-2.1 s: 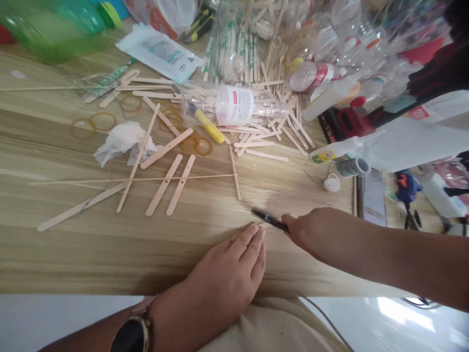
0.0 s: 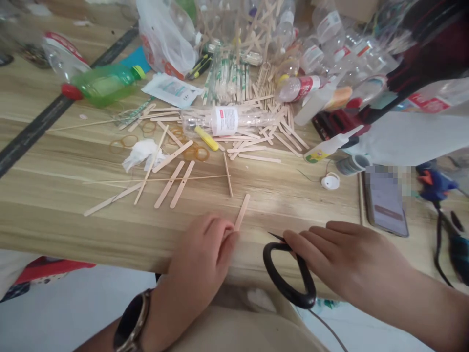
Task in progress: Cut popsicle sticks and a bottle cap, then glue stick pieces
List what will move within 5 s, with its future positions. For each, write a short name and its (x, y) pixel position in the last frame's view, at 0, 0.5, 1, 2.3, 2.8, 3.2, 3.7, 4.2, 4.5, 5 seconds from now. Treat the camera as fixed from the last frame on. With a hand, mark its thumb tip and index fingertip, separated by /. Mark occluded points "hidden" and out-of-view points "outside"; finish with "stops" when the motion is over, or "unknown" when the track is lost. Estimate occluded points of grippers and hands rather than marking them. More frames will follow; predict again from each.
black loop-handled scissors: (295, 262) (325, 269) (300, 255) (305, 275) (306, 260) (324, 272) (333, 277) (337, 279) (308, 263) (303, 259)
wooden popsicle stick: (240, 218) (245, 219) (262, 229) (275, 236) (272, 243) (282, 247) (292, 258) (255, 220) (271, 232) (268, 229)
left hand: (236, 230)/(234, 235) (231, 224)/(233, 233) (253, 228)/(252, 237) (246, 254)/(265, 243) (252, 261)/(263, 243) (274, 261)/(282, 252) (295, 249)/(285, 279) (252, 218)/(252, 238) (264, 244)/(275, 247) (259, 240)/(268, 255)
right hand: (302, 242)/(289, 246) (311, 260)/(296, 264) (283, 248)/(288, 269) (294, 260)/(269, 251) (282, 252)/(292, 303) (292, 254)/(276, 245) (293, 271)/(284, 269) (304, 273)/(294, 287) (287, 257)/(287, 291) (280, 252)/(284, 288)

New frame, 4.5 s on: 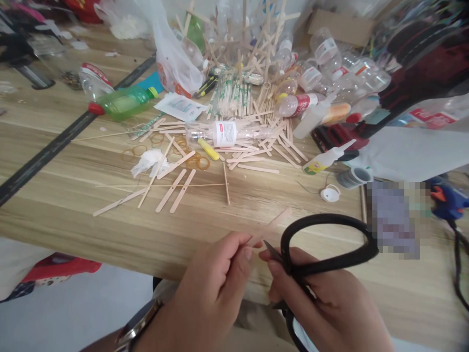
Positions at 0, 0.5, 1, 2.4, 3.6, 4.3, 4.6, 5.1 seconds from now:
black loop-handled scissors: (295, 271) (289, 267) (290, 267) (282, 263) (285, 262) (279, 272) (274, 268) (273, 279)
wooden popsicle stick: (259, 238) (257, 236) (259, 237) (253, 245) (256, 242) stops
left hand: (251, 248)/(264, 253) (247, 245)/(257, 262) (246, 255)/(259, 242) (235, 267)/(252, 248) (237, 262)/(252, 242) (234, 261)/(250, 244) (234, 263)/(251, 244) (234, 259)/(251, 245)
right hand: (273, 263)/(273, 299) (267, 258)/(270, 295) (271, 260)/(271, 290) (266, 253)/(263, 285) (265, 249)/(271, 293) (272, 255)/(259, 261) (267, 257)/(258, 261) (273, 258)/(256, 251)

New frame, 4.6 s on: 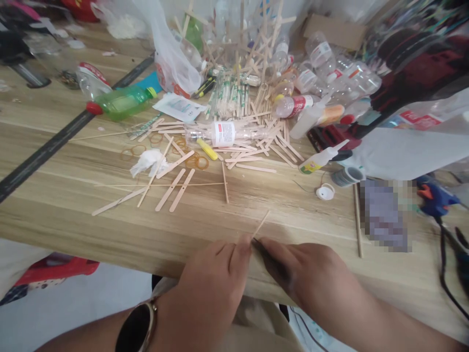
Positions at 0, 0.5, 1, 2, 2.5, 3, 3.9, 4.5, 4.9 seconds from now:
black loop-handled scissors: (273, 263) (271, 273) (274, 273) (285, 254) (308, 279) (289, 280) (283, 250) (284, 254) (288, 253)
wooden popsicle stick: (253, 238) (253, 236) (254, 236) (258, 228) (255, 233) (256, 241) (257, 238) (255, 234) (256, 230)
left hand: (234, 259)/(250, 241) (234, 254)/(250, 241) (233, 256)/(250, 240) (250, 246)/(257, 221) (253, 240)/(250, 263) (255, 245)/(247, 277) (242, 253)/(246, 268) (242, 247)/(250, 241) (239, 251)/(250, 234)
right hand: (266, 252)/(257, 257) (272, 253)/(255, 247) (273, 253)/(256, 244) (258, 241)/(269, 302) (298, 261)/(273, 243) (305, 264)/(274, 234) (280, 249)/(261, 252) (264, 245)/(268, 276) (256, 242)/(275, 299)

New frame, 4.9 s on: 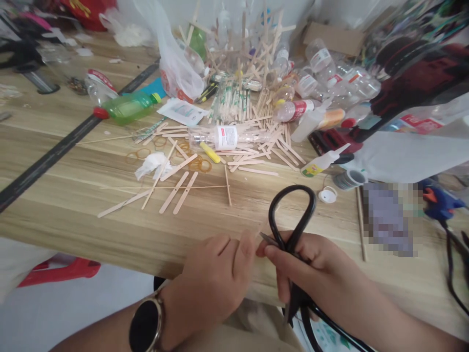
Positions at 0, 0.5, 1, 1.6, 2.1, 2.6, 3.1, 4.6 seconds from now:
black loop-handled scissors: (290, 255) (287, 254) (299, 263) (282, 274) (275, 275) (275, 276) (277, 270) (288, 256)
wooden popsicle stick: (259, 233) (256, 232) (244, 210) (251, 237) (254, 238) (254, 241) (256, 239) (256, 235)
left hand: (242, 254)/(253, 236) (240, 252)/(249, 232) (233, 227)/(241, 206) (246, 242)/(246, 265) (249, 252)/(258, 255) (248, 246)/(250, 270) (245, 264)/(255, 254) (245, 256)/(254, 236)
right hand: (259, 245)/(279, 302) (256, 244)/(275, 298) (286, 258)/(269, 270) (299, 264)/(269, 239) (301, 259)/(270, 237) (302, 263)/(270, 237) (290, 255)/(264, 250) (258, 246)/(276, 307)

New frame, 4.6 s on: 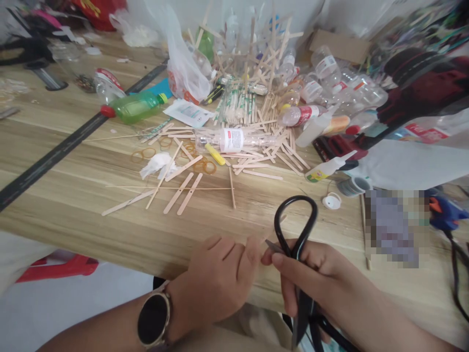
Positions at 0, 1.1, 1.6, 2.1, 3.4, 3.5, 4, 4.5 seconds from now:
black loop-handled scissors: (295, 262) (308, 284) (297, 285) (294, 282) (300, 257) (298, 258) (293, 263) (316, 264)
wooden popsicle stick: (263, 240) (249, 229) (261, 255) (260, 252) (266, 234) (266, 235) (267, 241) (286, 238)
left hand: (252, 260)/(261, 241) (245, 228)/(243, 258) (257, 260)/(266, 272) (251, 265)/(260, 272) (264, 235)/(270, 243) (264, 237)/(271, 242) (261, 244)/(265, 259) (268, 264)/(283, 237)
right hand: (265, 251)/(282, 314) (290, 277)/(272, 271) (280, 278)/(275, 289) (270, 273)/(267, 295) (284, 254)/(284, 265) (282, 254)/(279, 262) (281, 257)/(282, 273) (289, 252)/(297, 290)

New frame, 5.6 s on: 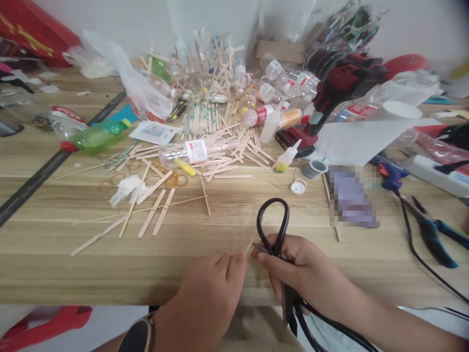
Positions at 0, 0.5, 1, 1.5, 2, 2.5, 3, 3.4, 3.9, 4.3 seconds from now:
black loop-handled scissors: (277, 256) (281, 258) (276, 256) (290, 266) (288, 267) (288, 271) (290, 274) (294, 269) (277, 262) (266, 272)
wooden popsicle stick: (250, 245) (254, 246) (251, 241) (252, 249) (255, 249) (260, 254) (264, 255) (263, 252) (253, 246) (250, 242)
left hand: (229, 269)/(246, 259) (231, 270)/(251, 257) (230, 262)/(244, 247) (247, 254)/(261, 256) (251, 254)/(264, 265) (257, 262)/(258, 286) (259, 264)/(261, 284) (245, 269)/(259, 256) (239, 267)/(250, 251) (234, 263)/(247, 247)
right hand: (257, 249)/(266, 283) (264, 251)/(267, 280) (261, 249)/(259, 266) (279, 261)/(270, 264) (276, 260)/(269, 268) (280, 265)/(278, 280) (281, 267)/(279, 279) (275, 258)/(278, 284) (267, 258)/(259, 265) (275, 259)/(253, 246)

